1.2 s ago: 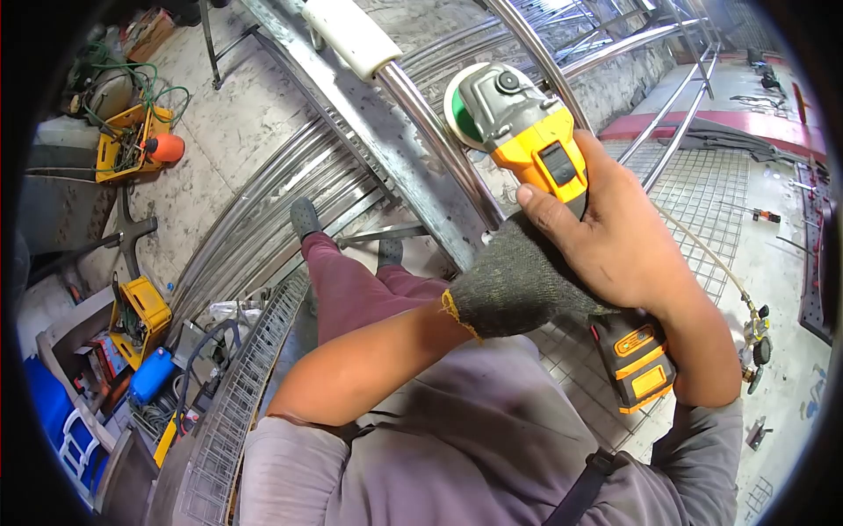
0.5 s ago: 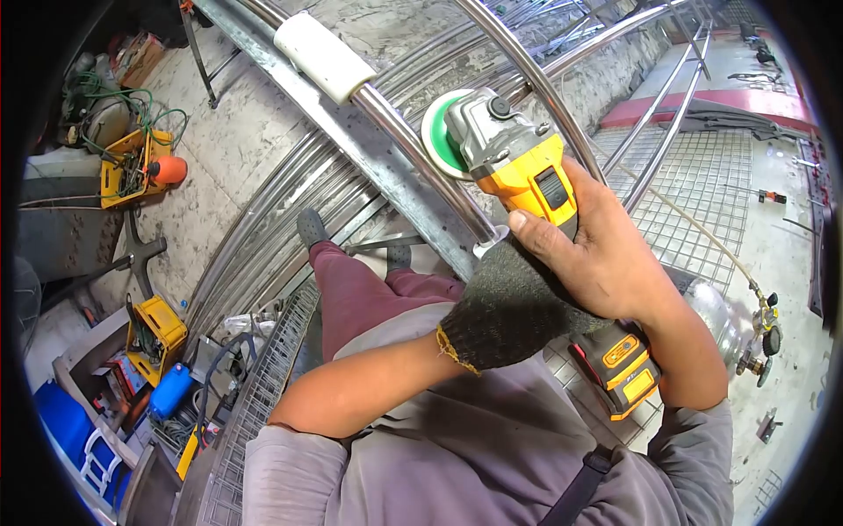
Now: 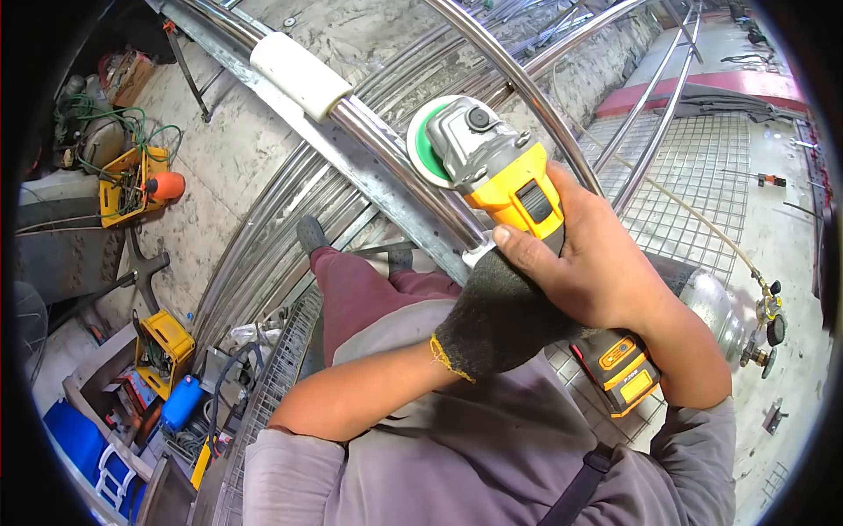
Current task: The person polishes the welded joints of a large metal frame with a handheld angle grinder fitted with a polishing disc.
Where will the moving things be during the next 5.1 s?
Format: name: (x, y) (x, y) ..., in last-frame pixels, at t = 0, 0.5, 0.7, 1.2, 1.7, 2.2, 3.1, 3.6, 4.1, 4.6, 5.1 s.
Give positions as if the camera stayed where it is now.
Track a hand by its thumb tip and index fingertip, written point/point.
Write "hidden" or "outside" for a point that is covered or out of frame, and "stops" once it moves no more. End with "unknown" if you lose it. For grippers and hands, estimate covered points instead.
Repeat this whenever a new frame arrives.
yellow cordless angle grinder with green polishing disc: (533, 217) (518, 233) (547, 235) (618, 183) (594, 144) (568, 144) (622, 232) (586, 258) (579, 251) (543, 247) (469, 183)
green polishing compound bar: hidden hidden hidden (523, 285) (518, 243) (515, 254) (599, 322) hidden hidden hidden hidden
left hand: (562, 313)/(572, 278) (555, 316)/(567, 264) (561, 328)/(576, 294) (569, 264)/(558, 217) (522, 196)/(543, 186) (517, 206)/(528, 199) (643, 354)/(638, 310) (638, 337)/(618, 314) (635, 344)/(621, 319) (603, 363)/(605, 308) (547, 283)/(538, 198)
right hand: (501, 236)/(522, 194) (493, 252)/(523, 194) (528, 258)/(549, 205) (637, 179)/(607, 144) (596, 127)/(547, 112) (573, 119)/(515, 103) (619, 187)/(597, 198) (566, 204)/(560, 267) (556, 208)/(541, 249) (522, 270)/(542, 238) (426, 212)/(449, 171)

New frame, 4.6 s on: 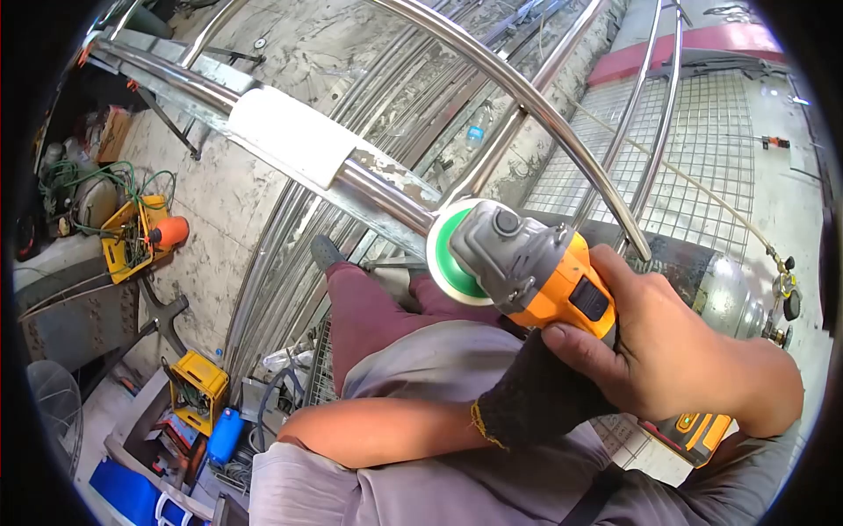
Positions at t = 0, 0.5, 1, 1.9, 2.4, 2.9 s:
yellow cordless angle grinder with green polishing disc: (580, 302) (510, 268) (534, 374) (536, 391) (664, 351) (620, 282)
left hand: (634, 400)/(636, 349) (588, 357)/(578, 273) (589, 384)/(584, 308) (612, 410)/(612, 346) (637, 410)/(628, 369) (632, 362)/(652, 315)
right hand: (564, 340)/(578, 294) (475, 317)/(489, 257) (520, 411)/(564, 329) (512, 440)/(569, 364) (689, 411)/(667, 350) (613, 322)/(639, 247)

